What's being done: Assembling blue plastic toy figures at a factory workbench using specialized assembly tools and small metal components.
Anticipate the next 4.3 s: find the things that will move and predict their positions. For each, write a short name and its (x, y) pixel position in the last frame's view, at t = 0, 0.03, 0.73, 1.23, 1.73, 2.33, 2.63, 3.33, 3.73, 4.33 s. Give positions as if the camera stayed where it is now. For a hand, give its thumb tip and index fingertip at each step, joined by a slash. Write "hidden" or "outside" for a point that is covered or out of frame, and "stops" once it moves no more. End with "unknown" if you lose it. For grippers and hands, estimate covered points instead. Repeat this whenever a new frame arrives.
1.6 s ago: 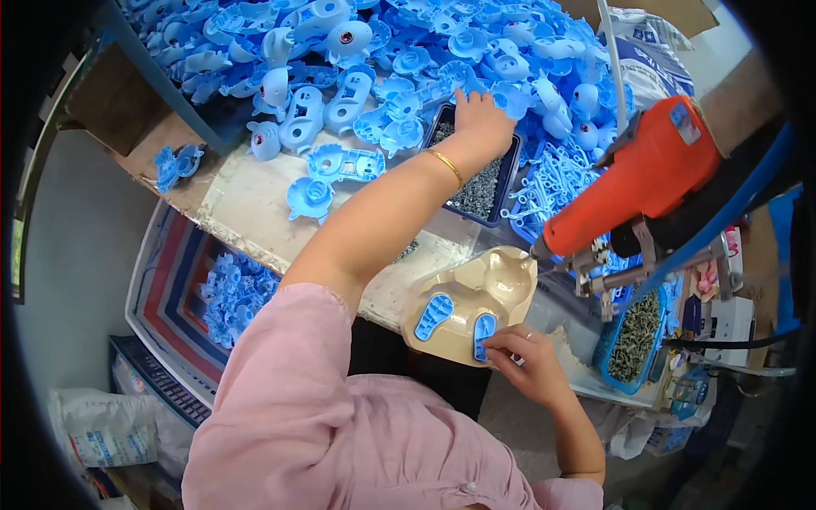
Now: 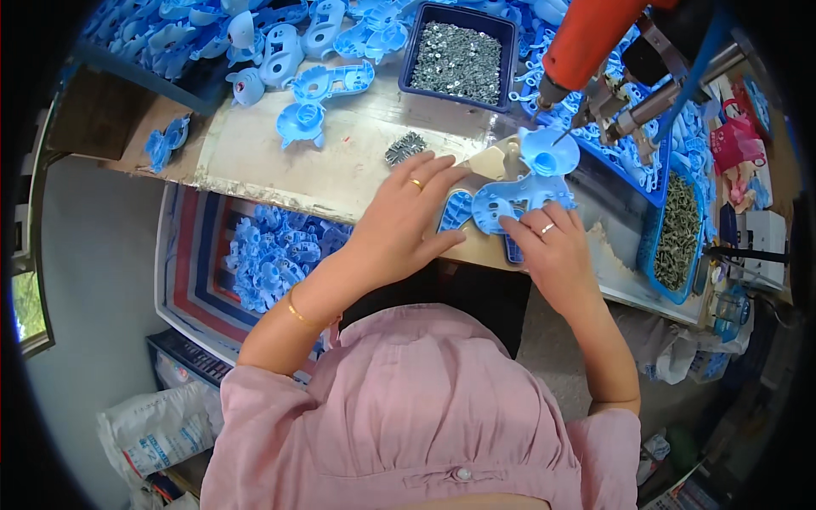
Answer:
blue toy body half shell: (523, 189) (521, 188) (500, 192) (491, 194) (496, 200) stops
blue toy leg piece: (455, 212) (455, 212) (446, 232) (448, 234) hidden hidden hidden hidden hidden hidden
thin blue link rod with ring end: hidden hidden hidden hidden hidden (519, 177) (528, 203) (528, 201) (534, 218) (515, 222)
small metal spring: hidden hidden hidden hidden hidden hidden hidden (681, 200) (554, 219) (530, 219)
left hand: (452, 225)/(468, 170) (451, 228)/(466, 172) (447, 229)/(455, 171) (445, 230)/(457, 174) (465, 230)/(482, 181) (512, 171)/(522, 173) (523, 195)/(529, 197) (515, 205)/(526, 201) (547, 224)/(539, 194) (519, 235)/(518, 218)
right hand: (520, 248)/(506, 225) (521, 245)/(507, 222) (499, 244)/(475, 219) (509, 232)/(493, 210) (621, 131)/(624, 125) (653, 194)/(654, 188) (662, 190)/(670, 196) (676, 201)/(674, 197) (565, 204)/(555, 201) (533, 232)/(530, 213)

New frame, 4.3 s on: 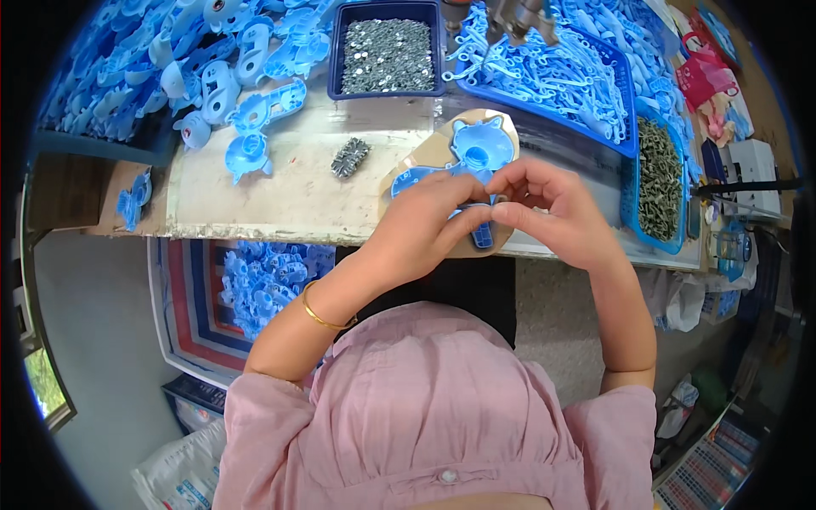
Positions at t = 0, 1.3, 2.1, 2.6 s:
orange electric screwdriver: (455, 10) hidden outside outside
thin blue link rod with ring end: (474, 207) (451, 197) (439, 193) (439, 193)
small metal spring: (493, 199) (479, 200) stops
left hand: (484, 218)/(481, 200) (425, 199)/(421, 191) (387, 78)/(371, 70) (431, 122)/(420, 114)
right hand: (497, 212)/(491, 193) (483, 193)/(480, 181) outside outside

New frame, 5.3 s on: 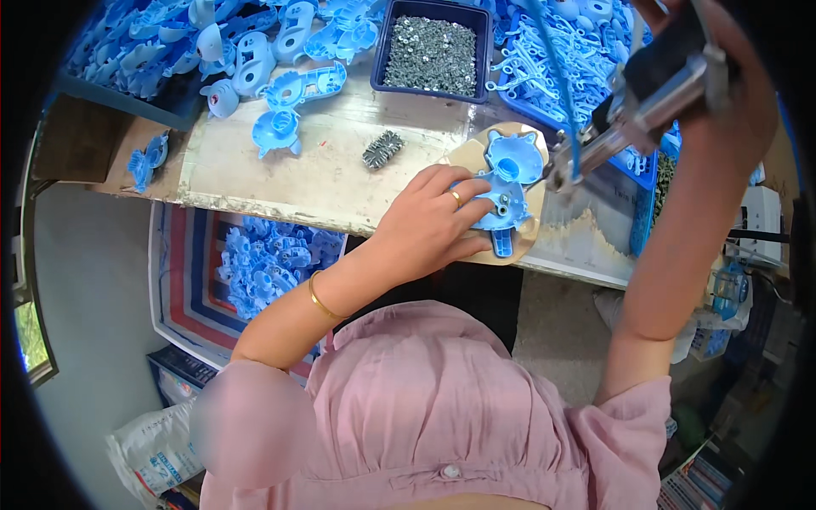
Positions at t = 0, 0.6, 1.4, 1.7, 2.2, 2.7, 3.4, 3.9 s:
beige toy-shaped assembly jig: (491, 198) (491, 198) (491, 198) (491, 198) (488, 180) (481, 199) stops
black pneumatic screwdriver with blue feed tube: hidden (675, 134) outside stops
blue toy body half shell: (497, 194) (499, 189) (266, 272) (287, 269) hidden hidden hidden hidden
blue toy leg piece: hidden hidden hidden hidden (608, 176) (532, 199) (448, 200) (451, 201)
left hand: (482, 244)/(488, 208) (482, 237)/(485, 210) (258, 320)/(244, 282) (291, 298)/(274, 240) (545, 244)/(567, 194) (488, 258)/(511, 215) (432, 243)/(445, 215) (427, 245)/(439, 218)

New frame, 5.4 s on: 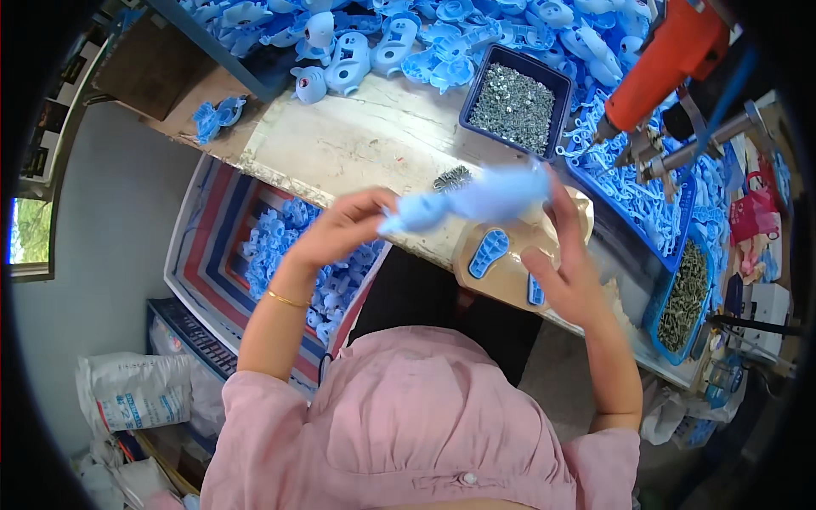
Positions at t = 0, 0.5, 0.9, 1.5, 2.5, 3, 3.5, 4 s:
blue toy body half shell: (472, 200) (530, 235) (531, 237) (528, 242) (540, 243) (527, 240) stops
blue toy leg piece: (488, 252) (479, 254) (478, 258) (476, 263) hidden hidden hidden hidden
thin blue link rod with ring end: hidden hidden hidden hidden hidden (554, 244) (549, 265) (556, 270)
small metal spring: hidden hidden hidden hidden hidden hidden (691, 289) (571, 264)
left hand: (385, 228)/(395, 217) (483, 270)/(503, 206) (478, 268)/(507, 209) (476, 266)/(500, 205) (552, 276)/(571, 238) (550, 222)/(557, 236) (552, 247)/(558, 256) (554, 268)/(554, 247)
right hand: (531, 235)/(543, 188) (520, 280)/(511, 255) (523, 279)/(507, 250) (594, 223)/(596, 203) (666, 213)/(666, 214) (686, 292)/(692, 289) (699, 287)/(694, 286) (579, 266)/(571, 256)

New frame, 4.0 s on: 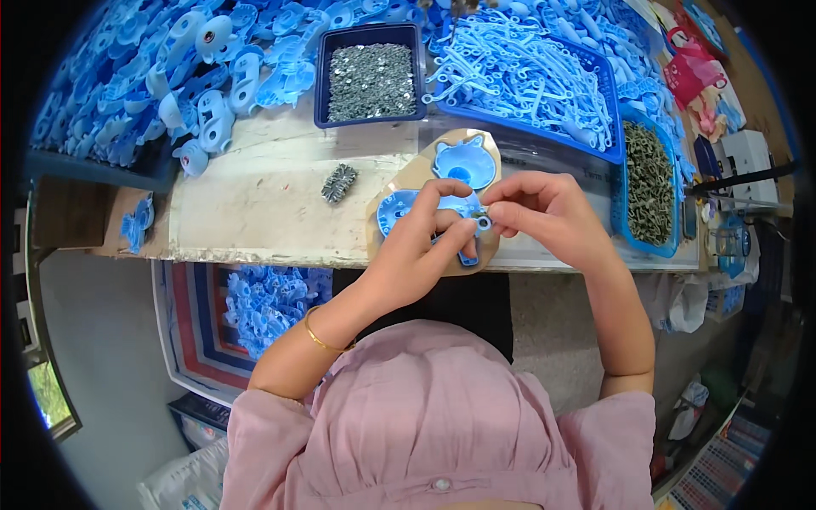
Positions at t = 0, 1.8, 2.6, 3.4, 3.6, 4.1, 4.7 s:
orange electric screwdriver: hidden hidden outside outside outside (474, 7) (476, 44)
thin blue link rod with ring end: (472, 223) (434, 216) stops
small metal spring: (483, 210) (460, 220) stops
left hand: (469, 222)/(465, 198) (411, 224)/(406, 212) (380, 103)/(373, 95) (379, 89)/(372, 81) (377, 86)/(371, 81) (428, 181)/(420, 165) (426, 199)/(416, 185)
right hand: (494, 208)/(484, 200) (468, 216)/(463, 203) outside (368, 16)/outside (403, 22)/outside (358, 53)/(377, 18) (370, 107)/(369, 69)

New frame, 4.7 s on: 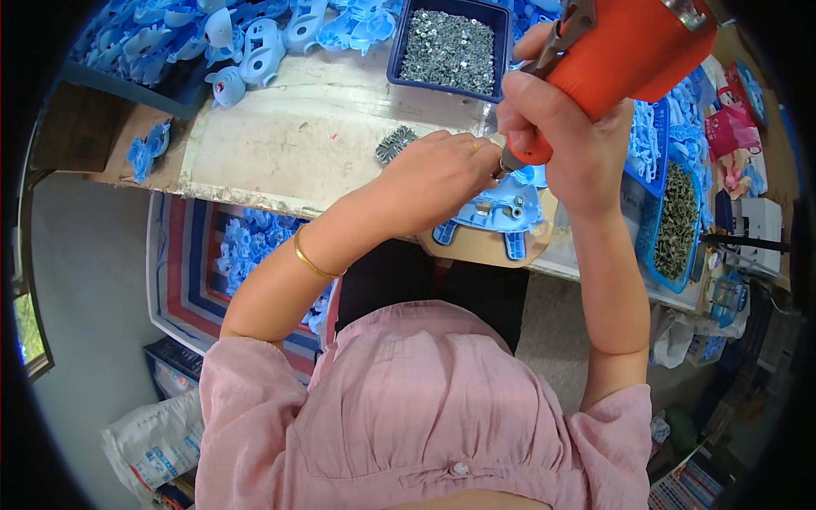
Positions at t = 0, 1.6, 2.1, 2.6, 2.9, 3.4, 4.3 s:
beige toy-shaped assembly jig: (491, 210) (491, 210) (491, 210) (491, 210) (491, 210) (491, 210) (505, 184)
orange electric screwdriver: (612, 64) outside stops
black pneumatic screwdriver with blue feed tube: hidden hidden (685, 128) (685, 145) (694, 130) outside outside
blue toy body half shell: (497, 204) (496, 195) (511, 196) (511, 190) (512, 191) (291, 257) hidden
left hand: (491, 185)/(485, 169) (461, 215)/(448, 155) (492, 240)/(500, 214) (493, 234)/(499, 216) (494, 236)/(500, 221) (281, 316)/(271, 286) (565, 239)/(596, 202)

